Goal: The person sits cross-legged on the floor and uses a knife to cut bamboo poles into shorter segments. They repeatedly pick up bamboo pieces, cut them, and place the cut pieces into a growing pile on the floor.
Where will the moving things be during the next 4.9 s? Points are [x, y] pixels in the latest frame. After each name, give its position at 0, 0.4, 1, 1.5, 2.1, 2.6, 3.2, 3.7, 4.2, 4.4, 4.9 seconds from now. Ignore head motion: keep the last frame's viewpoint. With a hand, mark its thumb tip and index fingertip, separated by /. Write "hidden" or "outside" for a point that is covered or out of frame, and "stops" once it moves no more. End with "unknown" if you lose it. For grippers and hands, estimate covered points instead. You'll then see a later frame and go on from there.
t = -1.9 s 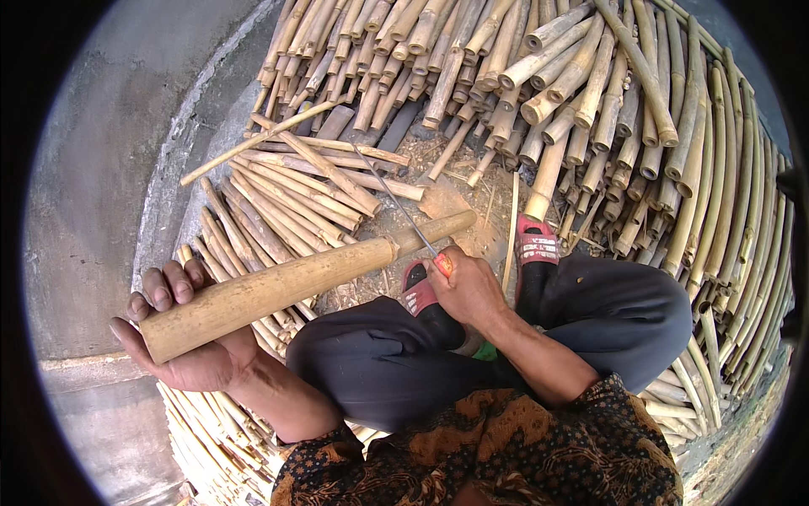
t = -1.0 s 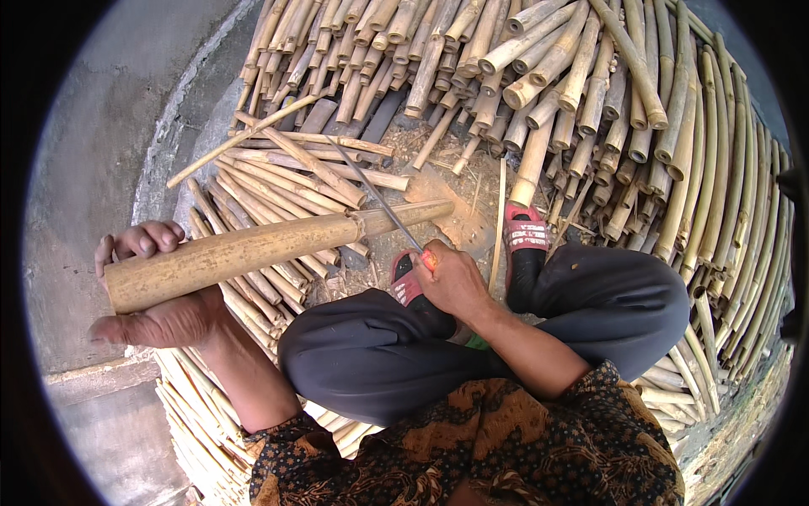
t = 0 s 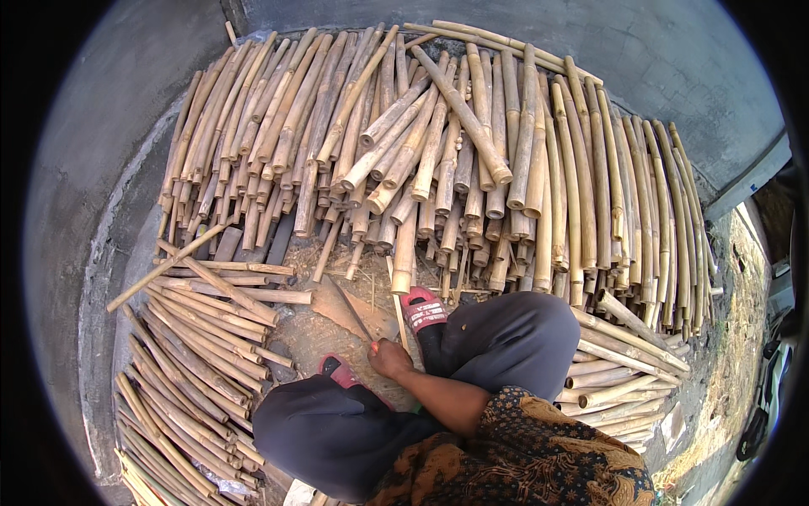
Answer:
machete with orange handle: [356, 316] [355, 316] [349, 314] [335, 297] [333, 297] [347, 330] [330, 295] [346, 333] [356, 296] [362, 288] [327, 271]
slim pale yellow bamboo pole: [571, 183] [571, 183] [571, 183] [571, 183] [552, 166] [515, 154] [538, 144] stops
smooth light brown bamboo pole: hidden hidden hidden hidden [592, 188] [592, 188] [580, 183] [568, 148] [410, 223] [397, 249] [388, 275]
left hand: [225, 491]/[237, 495] [243, 439]/[253, 437] [169, 449]/[170, 448] [577, 297]/[578, 287] [555, 278]/[555, 259] [480, 212]/[481, 200] [560, 291]/[572, 272] [511, 204]/[500, 193] [208, 274]/[229, 288] [216, 297]/[237, 321] [272, 303]/[256, 282]
right hand: [372, 350]/[380, 350] [370, 350]/[379, 349] [360, 351]/[368, 350] [349, 346]/[351, 343] [331, 347]/[333, 344] [349, 351]/[350, 350] [324, 345]/[326, 343] [345, 347]/[348, 348] [355, 322]/[360, 325] [357, 308]/[361, 311] [337, 318]/[341, 314]

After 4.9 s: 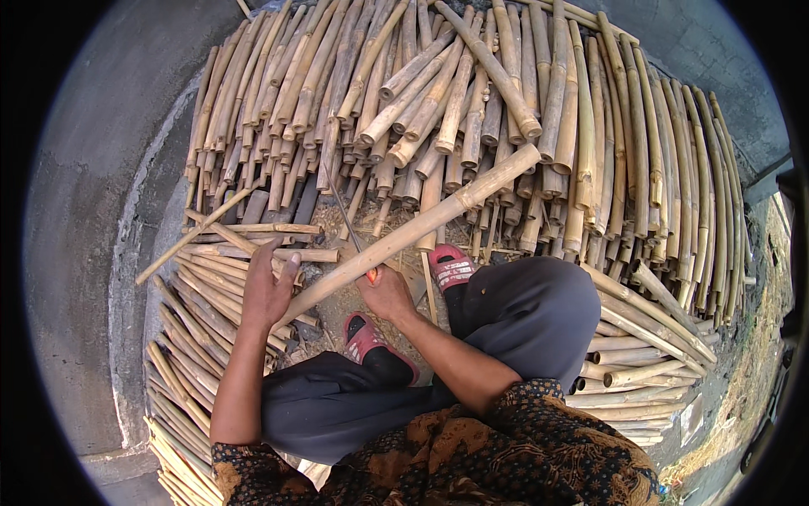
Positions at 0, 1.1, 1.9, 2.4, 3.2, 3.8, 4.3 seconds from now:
machete with orange handle: [350, 228] [342, 212] [258, 299] [228, 307] [240, 311] [230, 300] [281, 292]
smooth light brown bamboo pole: [411, 231] [193, 275] [169, 438] [160, 436] [164, 431] [162, 430] [171, 436]
left hand: [292, 262]/[277, 242] [92, 284]/[102, 237] [141, 416]/[138, 402] [144, 454]/[176, 444] [136, 442]/[175, 440] [147, 469]/[171, 433] [134, 450]/[172, 427]
right hand: [360, 276]/[365, 272] [364, 268]/[374, 266] [299, 357]/[317, 357] [295, 380]/[307, 366] [304, 383]/[315, 368] [312, 373]/[322, 358] [315, 352]/[334, 346]

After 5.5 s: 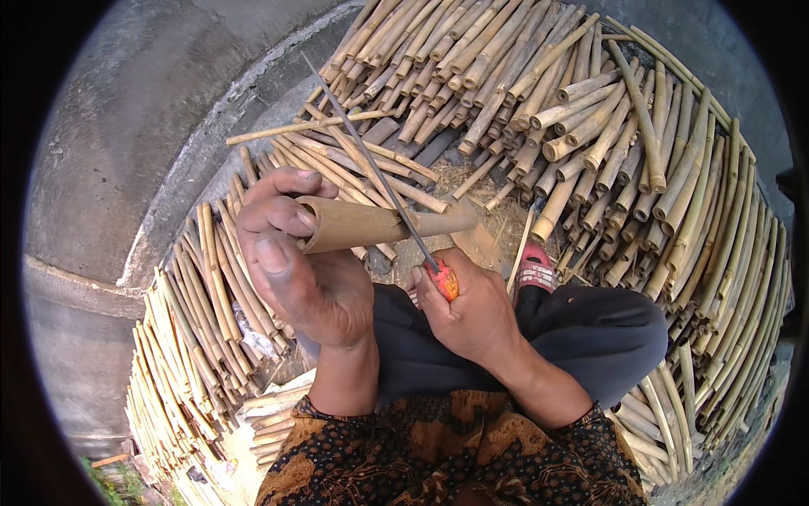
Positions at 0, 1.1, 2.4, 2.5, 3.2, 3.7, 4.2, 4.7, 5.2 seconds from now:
machete with orange handle: [379, 177] [500, 119] [453, 147] [488, 107] [451, 146] [495, 128] [442, 193] [432, 180] [455, 181]
smooth light brown bamboo pole: [392, 225] [415, 187] [396, 165] [392, 162] [418, 185] [418, 202] [412, 202] [436, 214] [432, 225]
left hand: [216, 268]/[305, 221] [387, 168]/[365, 138] [347, 122]/[335, 95] [331, 135]/[315, 111] [325, 184]/[323, 150] [331, 224]/[328, 194] [328, 210]/[301, 160] [420, 232]/[346, 163] [433, 242]/[360, 171]
right hand: [420, 281]/[436, 274] [471, 275]/[484, 256] [465, 236]/[474, 232] [470, 240]/[477, 231] [464, 259]/[474, 263] [471, 275]/[480, 270] [454, 264]/[468, 266] [453, 282]/[474, 284] [465, 288]/[478, 295]

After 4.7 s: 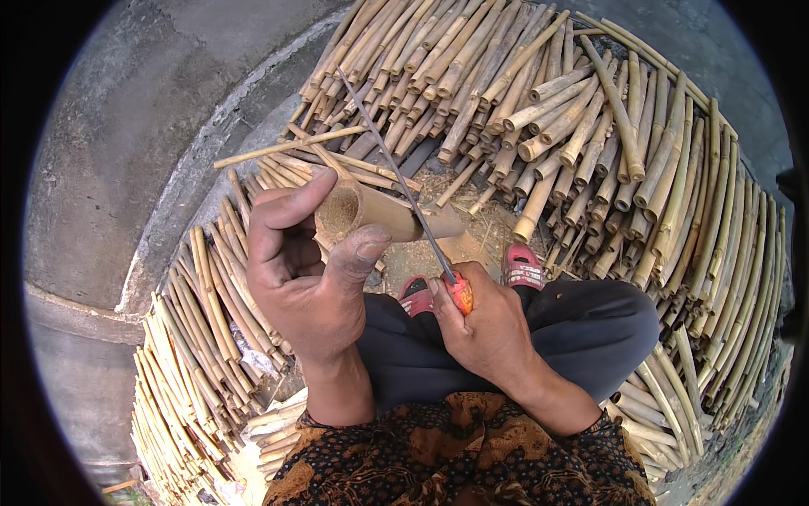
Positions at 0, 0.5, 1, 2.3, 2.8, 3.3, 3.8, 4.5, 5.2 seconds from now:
machete with orange handle: [404, 190] [425, 189] [448, 189] [420, 158] [456, 247] [465, 252] [462, 254] [453, 252] [449, 235]
slim pale yellow bamboo pole: [670, 145] [670, 145] [670, 145] [670, 145] [670, 145] [670, 145] [670, 145] [670, 145] [689, 187]
smooth light brown bamboo pole: [398, 220] [395, 231] [404, 227] [397, 212] [363, 169] [208, 255] [318, 442] hidden hidden
left hand: [384, 238]/[316, 181] [396, 246]/[328, 187] [370, 242]/[308, 176] [321, 213]/[274, 192] [357, 142]/[338, 132] [214, 190]/[217, 179] [350, 438]/[337, 424] [300, 379]/[295, 370] [650, 280]/[659, 240]
right hand: [431, 285]/[452, 286] [443, 290]/[457, 296] [464, 288]/[474, 284] [436, 273]/[447, 278] [457, 277]/[467, 281] [471, 290]/[482, 289] [468, 294]/[482, 292] [455, 294]/[462, 291] [439, 282]/[443, 268]

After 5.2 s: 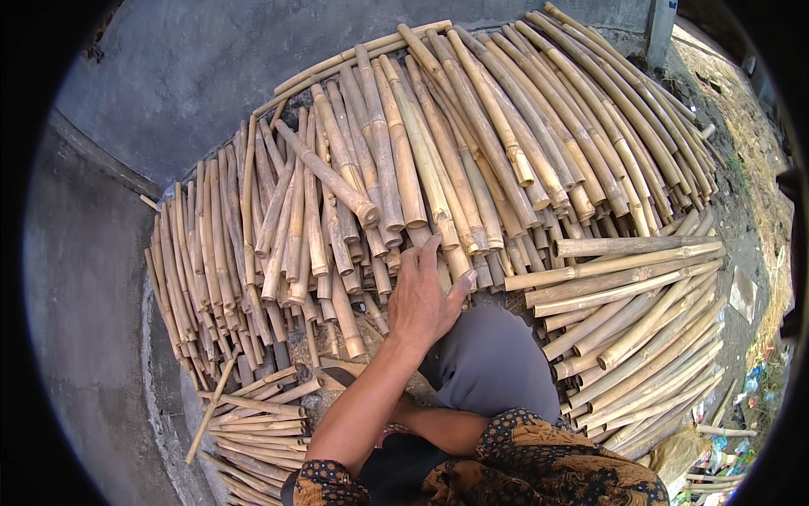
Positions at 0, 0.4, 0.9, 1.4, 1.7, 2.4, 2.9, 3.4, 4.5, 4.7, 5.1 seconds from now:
machete with orange handle: [344, 377] [326, 379] [353, 385] [339, 377] [341, 377] [334, 374] hidden hidden [337, 377] stops
slim pale yellow bamboo pole: [422, 149] [403, 145] [291, 158] [294, 170] stops
weathered grey-tan bamboo pole: [487, 124] [487, 124] [487, 124] [487, 124] [487, 124] [487, 124] [465, 122] [388, 133] [378, 133] stops
left hand: [469, 275]/[441, 236] [420, 231]/[416, 224] [297, 226]/[294, 217] [433, 251]/[418, 257] [469, 259]/[460, 270] [454, 238]/[454, 243] [513, 190]/[507, 200] [426, 201]/[414, 199] [493, 191]/[488, 167] [501, 202]/[489, 175] [505, 219]/[494, 186]
right hand: [373, 412]/[366, 398] [375, 414]/[376, 405] [383, 416]/[385, 410] [373, 414]/[375, 403] [364, 410]/[363, 398] [376, 412]/[376, 406] [366, 416]/[368, 409] [370, 417]/[369, 413] [378, 417]/[375, 409] [375, 416]/[373, 407] [363, 418]/[361, 407]

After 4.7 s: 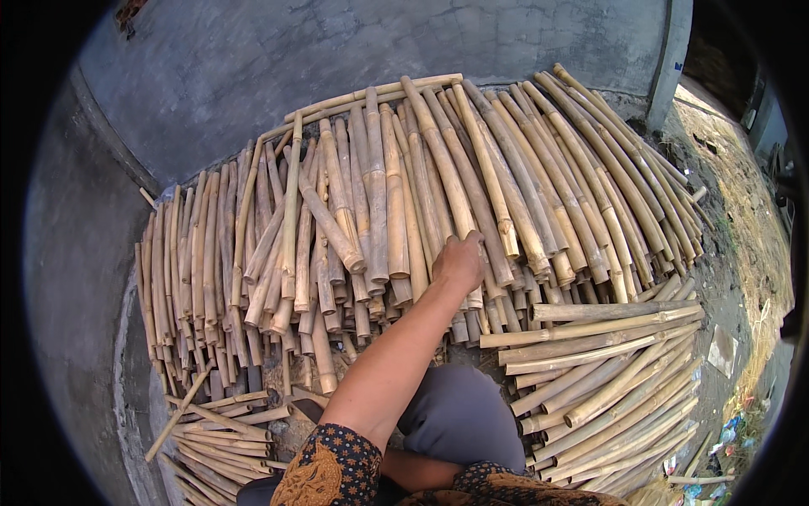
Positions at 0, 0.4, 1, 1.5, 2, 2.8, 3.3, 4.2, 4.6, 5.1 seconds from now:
machete with orange handle: [310, 409] [313, 409] [318, 410] [323, 410] [324, 401] [288, 431] [278, 428] [333, 395] [230, 406] [220, 413]
dull grey-brown bamboo pole: [471, 183] [473, 190] [425, 171] [240, 289] [192, 475] [201, 475] [209, 471] outside outside outside
left hand: [485, 263]/[477, 236] [486, 280]/[480, 247] [416, 223]/[408, 219] [70, 340]/[81, 319] unknown
right hand: [340, 450]/[339, 441] [328, 450]/[327, 439] [339, 451]/[338, 436] [341, 435]/[353, 431] [344, 428]/[354, 431] [320, 454]/[329, 448] [319, 453]/[327, 446] [358, 423]/[370, 421] [261, 427]/[266, 422] [256, 426]/[267, 426]

